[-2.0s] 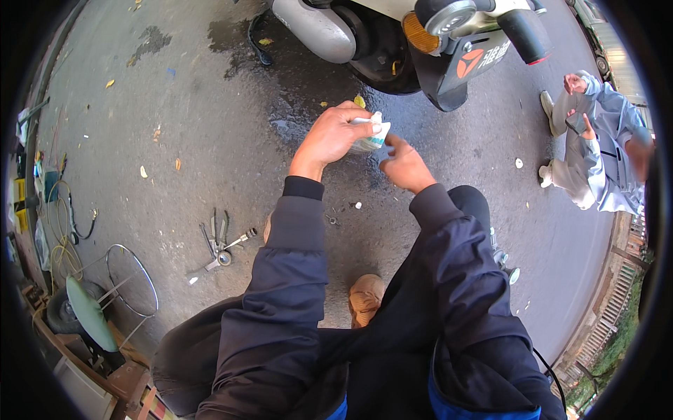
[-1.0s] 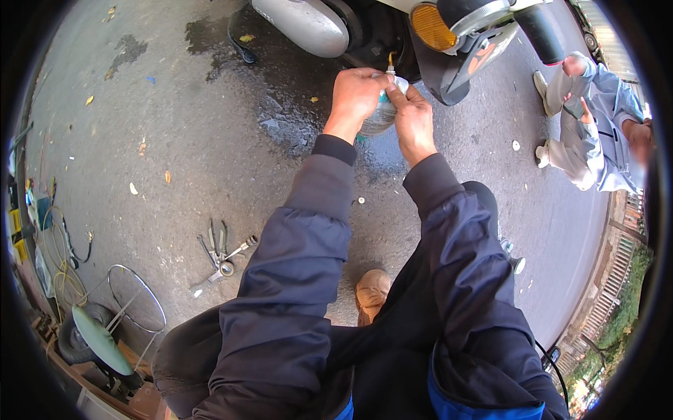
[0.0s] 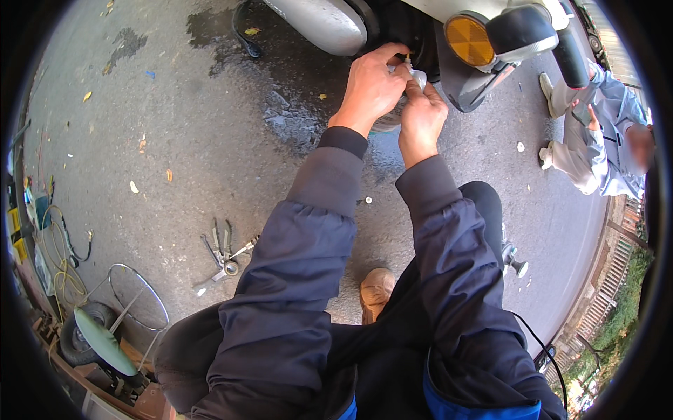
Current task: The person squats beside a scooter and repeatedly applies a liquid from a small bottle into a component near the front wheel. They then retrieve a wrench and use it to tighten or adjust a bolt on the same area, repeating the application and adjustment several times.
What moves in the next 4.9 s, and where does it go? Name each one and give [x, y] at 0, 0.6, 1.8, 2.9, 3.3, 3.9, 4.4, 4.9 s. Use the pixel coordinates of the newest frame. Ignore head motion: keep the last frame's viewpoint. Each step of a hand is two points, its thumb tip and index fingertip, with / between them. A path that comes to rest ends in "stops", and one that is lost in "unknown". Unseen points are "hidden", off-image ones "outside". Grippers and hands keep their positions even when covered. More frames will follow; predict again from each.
white and teal spouted sealant pouch: [395, 106] [402, 98] [410, 118] stops
left hand: [404, 64]/[404, 52] [398, 62]/[404, 50] [437, 93]/[418, 97] [430, 102]/[421, 99] [429, 102]/[419, 99] [430, 102]/[422, 102] [428, 101]/[420, 101] [430, 93]/[423, 95]
right hand: [409, 74]/[404, 72] [409, 69]/[404, 71] [393, 149]/[386, 130] [390, 145]/[389, 127] [391, 144]/[389, 128] [391, 140]/[391, 132] [390, 141]/[391, 132] [392, 150]/[385, 133]

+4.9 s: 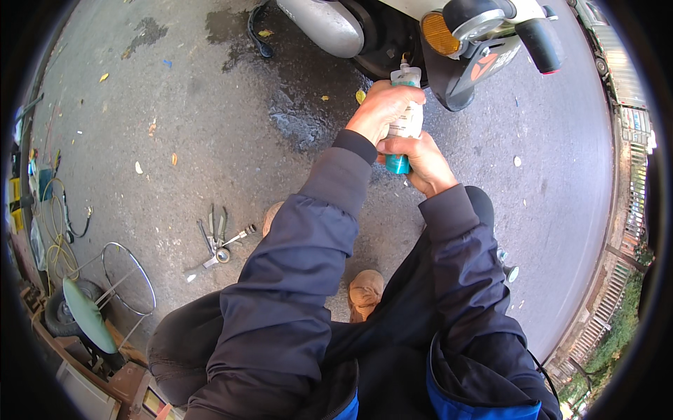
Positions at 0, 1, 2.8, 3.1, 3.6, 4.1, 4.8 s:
white and teal spouted sealant pouch: [405, 121] [405, 118] [388, 117] stops
left hand: [423, 95]/[418, 98] [416, 98]/[412, 100] [403, 56]/[407, 57] stops
right hand: [385, 146]/[380, 131] [384, 142]/[385, 138] [403, 75]/[390, 85] [398, 75]/[400, 82] [402, 75]/[394, 76] [405, 74]/[395, 78] [403, 76]/[399, 81]

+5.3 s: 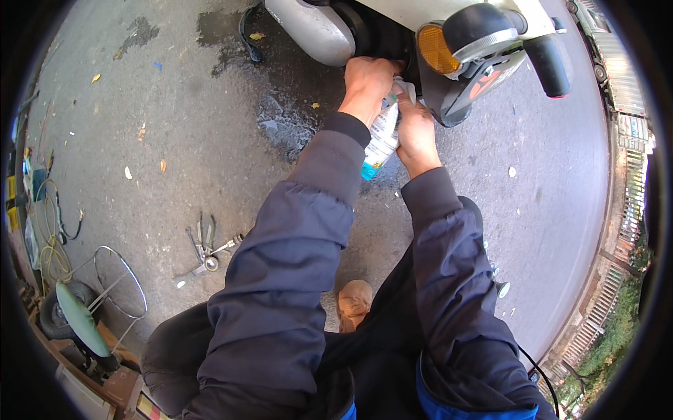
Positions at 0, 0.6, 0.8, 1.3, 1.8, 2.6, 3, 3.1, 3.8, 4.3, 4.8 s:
white and teal spouted sealant pouch: [383, 131] [383, 136] [382, 132] [373, 152] [389, 146] [386, 164] [376, 165] [376, 166] [409, 180] [379, 148] [363, 145]
left hand: [398, 65]/[398, 68] [398, 65]/[397, 70] [399, 64]/[396, 71] [393, 62]/[397, 65] [378, 91]/[390, 95] [360, 124]/[385, 136] [361, 123]/[375, 133] [363, 125]/[379, 137] [395, 131]/[401, 148] [382, 125]/[386, 126] [368, 120]/[371, 117]
right hand: [401, 86]/[389, 88] [396, 93]/[388, 92] [395, 90]/[396, 91] [383, 134]/[372, 133] [400, 141]/[391, 131] [398, 182]/[400, 150] [389, 182]/[389, 154] [388, 182]/[387, 155] [445, 145]/[433, 160] [394, 111]/[383, 105] [381, 113]/[371, 109]

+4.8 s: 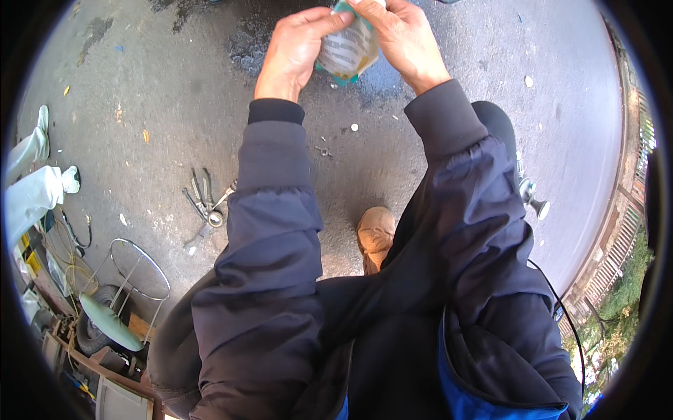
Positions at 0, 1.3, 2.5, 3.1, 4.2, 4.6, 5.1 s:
white and teal spouted sealant pouch: [347, 44] [365, 31] [362, 21] [366, 26] [386, 28] stops
left hand: [347, 15]/[351, 14] outside outside [349, 1]/[374, 19] outside/[398, 1] [410, 5]/[401, 8] [400, 3]/[393, 4]
right hand: [358, 1]/[347, 4] outside outside outside [361, 61]/[358, 49] stops

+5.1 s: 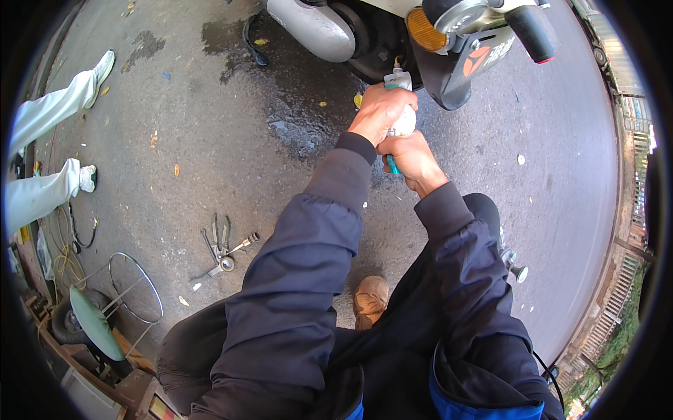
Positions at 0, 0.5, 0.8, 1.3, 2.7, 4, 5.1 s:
white and teal spouted sealant pouch: [401, 122] [400, 121] [400, 121] [398, 119] [398, 119] [386, 118] [382, 143]
left hand: [415, 102]/[409, 102] [414, 102]/[407, 101] [414, 102]/[407, 103] [413, 102]/[407, 104] [411, 98]/[403, 96] [397, 56]/[398, 60] [397, 51]/[401, 60]
right hand: [378, 148]/[378, 143] [378, 149]/[380, 143] [382, 148]/[383, 141] [385, 148]/[386, 140] [383, 150]/[388, 135] [398, 74]/[389, 74] [393, 112]/[380, 119]

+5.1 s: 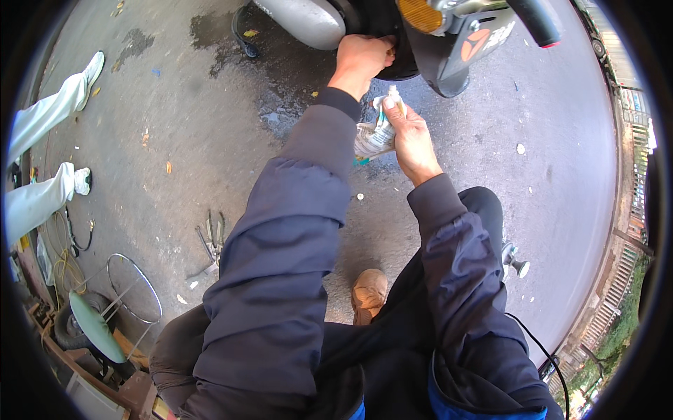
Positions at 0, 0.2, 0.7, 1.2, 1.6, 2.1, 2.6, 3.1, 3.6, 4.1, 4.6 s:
white and teal spouted sealant pouch: [376, 133] [389, 139] [397, 171] [392, 167] [390, 152] [394, 172] [394, 175] [394, 175] [394, 175] [394, 175] hidden
left hand: [391, 38]/[396, 47] [391, 40]/[388, 52] [385, 40]/[392, 51] [385, 40]/[391, 52] [377, 41]/[384, 50] [369, 50]/[371, 58] [301, 110]/[305, 91] [198, 225]/[188, 228] [264, 286]/[236, 315] [223, 415]/[248, 419] unknown
right hand: [387, 101]/[374, 108] [399, 106]/[387, 112] [401, 145]/[389, 148] [394, 147]/[385, 146] [400, 154]/[399, 147] [403, 166]/[408, 160] [410, 164]/[426, 134] [421, 143]/[427, 123] [322, 143]/[388, 172] unknown

